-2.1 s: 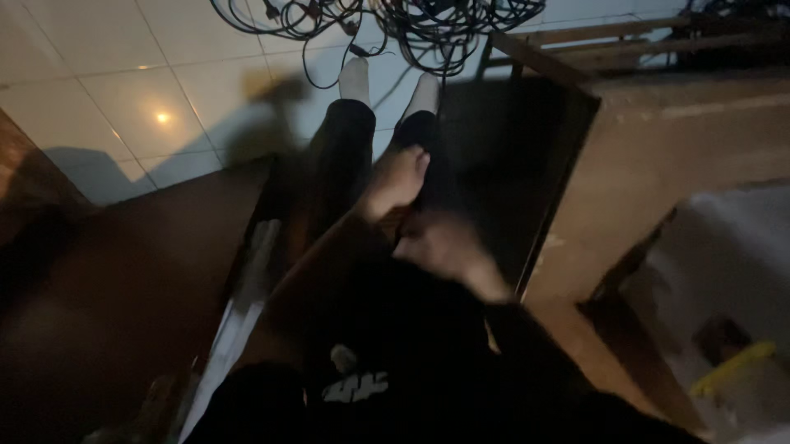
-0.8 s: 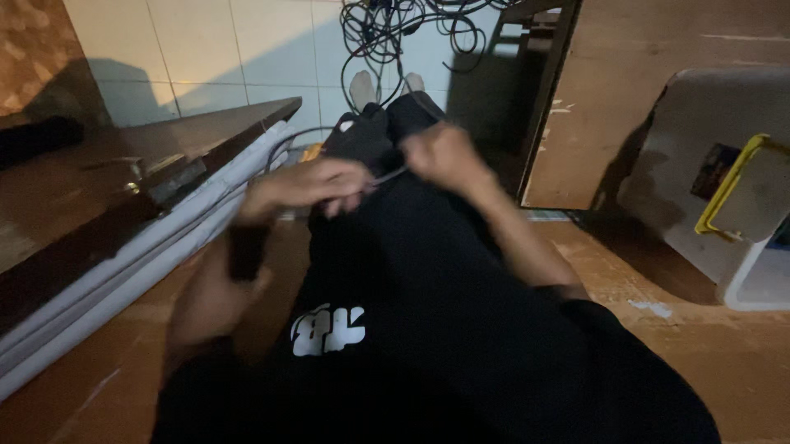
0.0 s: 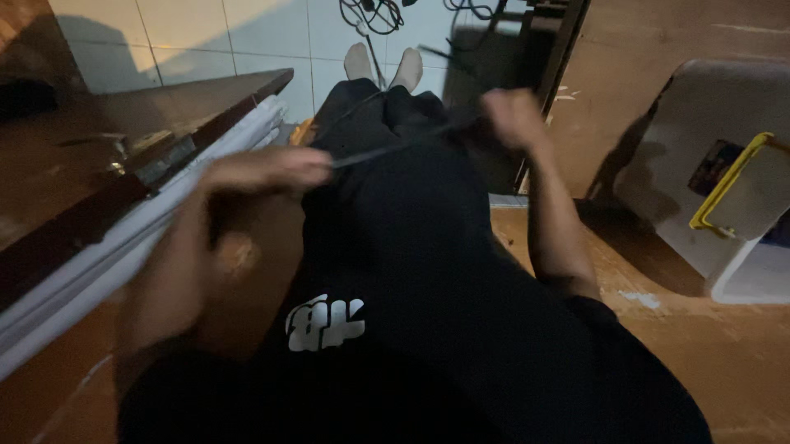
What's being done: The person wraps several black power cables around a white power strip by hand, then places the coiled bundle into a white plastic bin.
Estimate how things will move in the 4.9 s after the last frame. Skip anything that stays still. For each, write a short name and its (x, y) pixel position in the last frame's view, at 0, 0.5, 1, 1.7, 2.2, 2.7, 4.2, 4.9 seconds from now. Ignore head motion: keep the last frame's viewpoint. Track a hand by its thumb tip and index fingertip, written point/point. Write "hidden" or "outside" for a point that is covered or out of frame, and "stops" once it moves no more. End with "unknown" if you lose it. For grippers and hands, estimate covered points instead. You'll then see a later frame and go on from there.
black power cable: (397, 146) (388, 156) (398, 137) (398, 110) (386, 195) (381, 143) (391, 125) (407, 121)
left hand: (322, 178)/(316, 188) (368, 173)/(362, 167) (379, 153)/(364, 161) (347, 120)/(336, 133) (359, 205)/(367, 199) (392, 158)/(384, 143) (278, 191)/(273, 195) (420, 144)/(414, 132)
right hand: (490, 94)/(498, 123) (419, 135)/(437, 158) (423, 109)/(428, 127) (445, 99)/(468, 88) (392, 114)/(384, 90) (397, 132)/(403, 135) (499, 84)/(496, 116) (424, 89)/(435, 112)

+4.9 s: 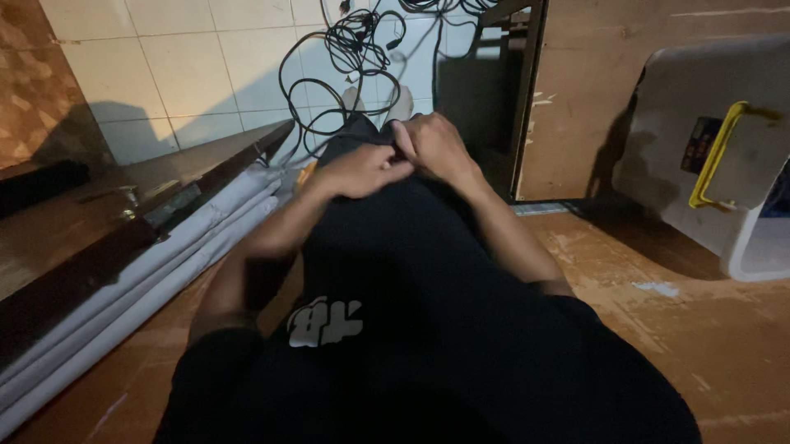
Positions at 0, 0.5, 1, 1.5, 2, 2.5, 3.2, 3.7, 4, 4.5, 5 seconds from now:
black power cable: (395, 153) (408, 130) (373, 165) (389, 156) (394, 162) (389, 147) (365, 175) (382, 144) (376, 190) (386, 164) (393, 162)
left hand: (409, 170)/(404, 162) (420, 137)/(407, 141) (375, 166)/(383, 179) (386, 164)/(390, 170) (381, 171)/(376, 167) (318, 177)/(316, 180) (353, 189)/(365, 179) (360, 176)/(358, 146) (328, 220)/(323, 233) (343, 196)/(349, 204) (355, 194)/(357, 203)
right hand: (407, 122)/(420, 142) (415, 117)/(428, 130) (381, 153)/(401, 161) (402, 147)/(420, 166) (403, 136)/(420, 157) (464, 97)/(473, 123) (442, 103)/(421, 95) (409, 118)/(423, 135) (473, 80)/(480, 111) (446, 87)/(458, 110) (442, 97)/(448, 115)

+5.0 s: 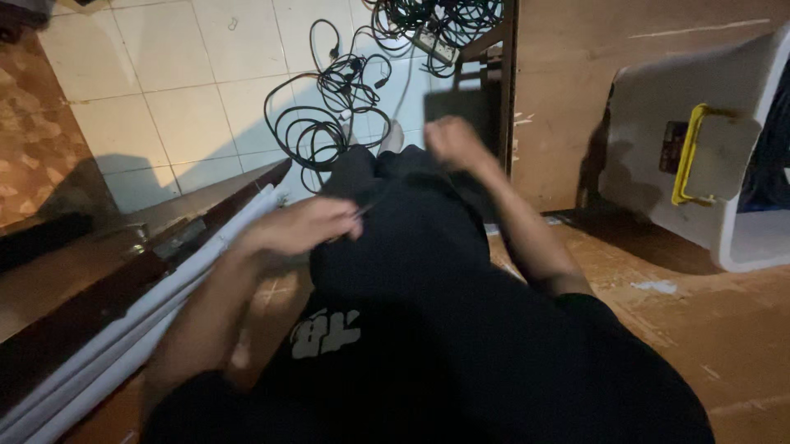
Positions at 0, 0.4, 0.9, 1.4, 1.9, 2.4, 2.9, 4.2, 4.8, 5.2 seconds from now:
white power strip: (436, 49) (436, 49) (436, 49) (436, 49) (436, 49) (436, 49) (436, 49) (436, 49) (443, 58) (447, 63)
black power cable: (383, 192) (359, 199) (360, 196) (363, 189) (356, 186) (373, 191) (357, 212) (366, 218) (387, 223) (384, 219)
left hand: (348, 224)/(350, 233) (360, 179)/(375, 195) (354, 201)/(368, 196) (360, 196)/(364, 203) (337, 191)/(347, 188) (341, 207)/(344, 191) (294, 234)/(293, 250) (332, 203)/(341, 210) (316, 298)/(343, 267) (363, 233)/(385, 227)
right hand: (426, 132)/(432, 148) (380, 172)/(395, 182) (380, 183)/(401, 190) (385, 174)/(398, 185) (379, 180)/(393, 190) (396, 159)/(408, 173) (437, 139)/(445, 160) (412, 157)/(422, 169) (460, 120)/(461, 136) (414, 134)/(429, 149)

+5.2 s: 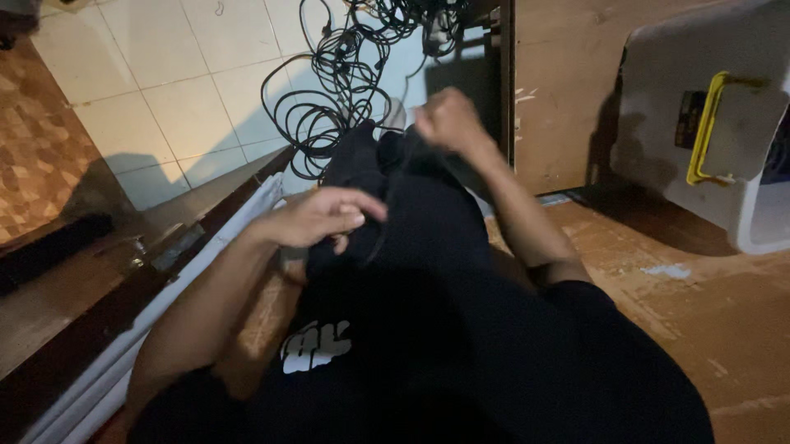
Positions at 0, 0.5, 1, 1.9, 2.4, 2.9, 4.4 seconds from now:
white power strip: (436, 33) (422, 36) (390, 115) (426, 111) (387, 96) (336, 28) (418, 97)
black power cable: (388, 203) (371, 184) (376, 153) (380, 164) (373, 186) (389, 122) (389, 66)
left hand: (360, 225)/(385, 215) (352, 225)/(348, 231) (387, 163)/(383, 161) (358, 181)/(358, 188) (358, 145)/(375, 174) (359, 43)/(363, 12) (390, 142)/(376, 81)
right hand: (413, 111)/(431, 126) (394, 139)/(408, 145) (381, 134)/(396, 152) (401, 130)/(418, 143) (389, 135)/(408, 139) (393, 135)/(411, 135) (409, 76)/(401, 62)

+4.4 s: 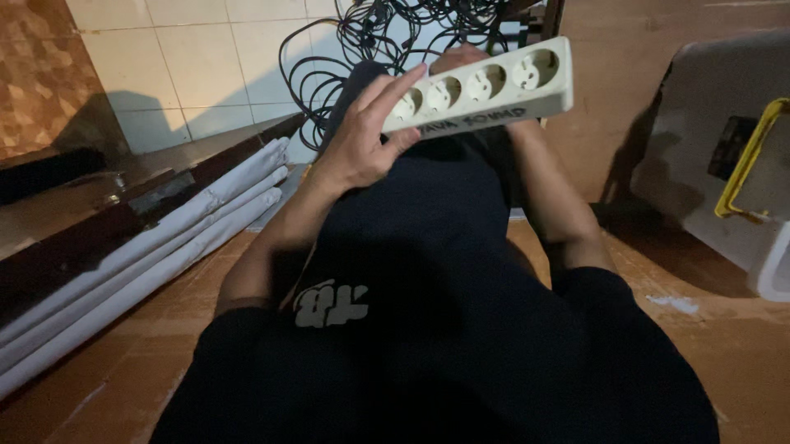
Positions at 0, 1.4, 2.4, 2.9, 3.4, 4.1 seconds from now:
white power strip: (474, 90) (377, 10) (473, 148) (426, 123) (413, 128) (437, 154)
black power cable: (426, 59) (372, 75) (424, 115) (401, 106) (407, 122) (404, 142)
left hand: (422, 134)/(418, 70) outside (409, 123)/(411, 121) (387, 117)/(385, 102) (391, 152)/(391, 98) (386, 161)/(394, 131)
right hand: (445, 73)/(438, 57) (393, 120)/(378, 86) (431, 80)/(441, 42) (421, 73)/(435, 55) (427, 101)/(431, 104) (409, 126)/(422, 130)

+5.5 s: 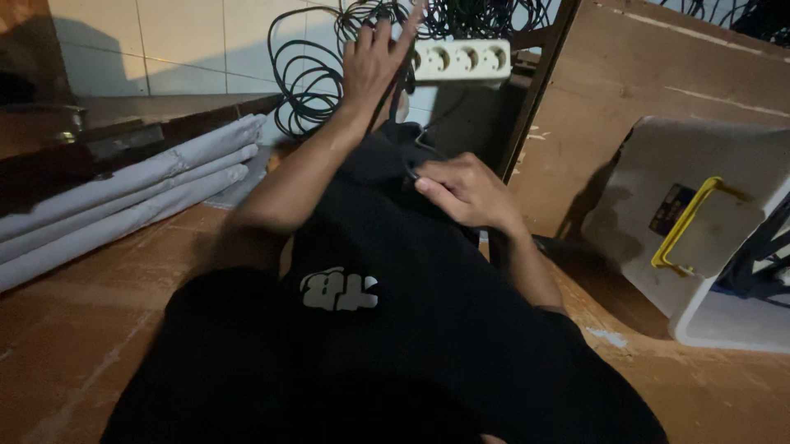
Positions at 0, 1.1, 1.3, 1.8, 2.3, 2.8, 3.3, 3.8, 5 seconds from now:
white power strip: (444, 60) (414, 56) (426, 44) (415, 4) outside (474, 148) outside (489, 29) (444, 83)
black power cable: (404, 96) (409, 77) (400, 70) (384, 58) (388, 30) (437, 126) (407, 27) (413, 43) (411, 81)
left hand: (389, 61)/(407, 12) (361, 62)/(373, 12) (374, 69)/(379, 16) (352, 29)/(347, 4) (358, 24)/outside (415, 126)/(457, 85) (392, 38)/outside (409, 73)/outside (385, 88)/(417, 38)
right hand: (421, 182)/(419, 187) (458, 157)/(464, 166) (441, 166)/(450, 174) (431, 160)/(438, 176) (444, 154)/(448, 166) (467, 67)/(486, 47) (443, 128)/(435, 137) (428, 131)/(430, 143) (430, 107)/(427, 95)

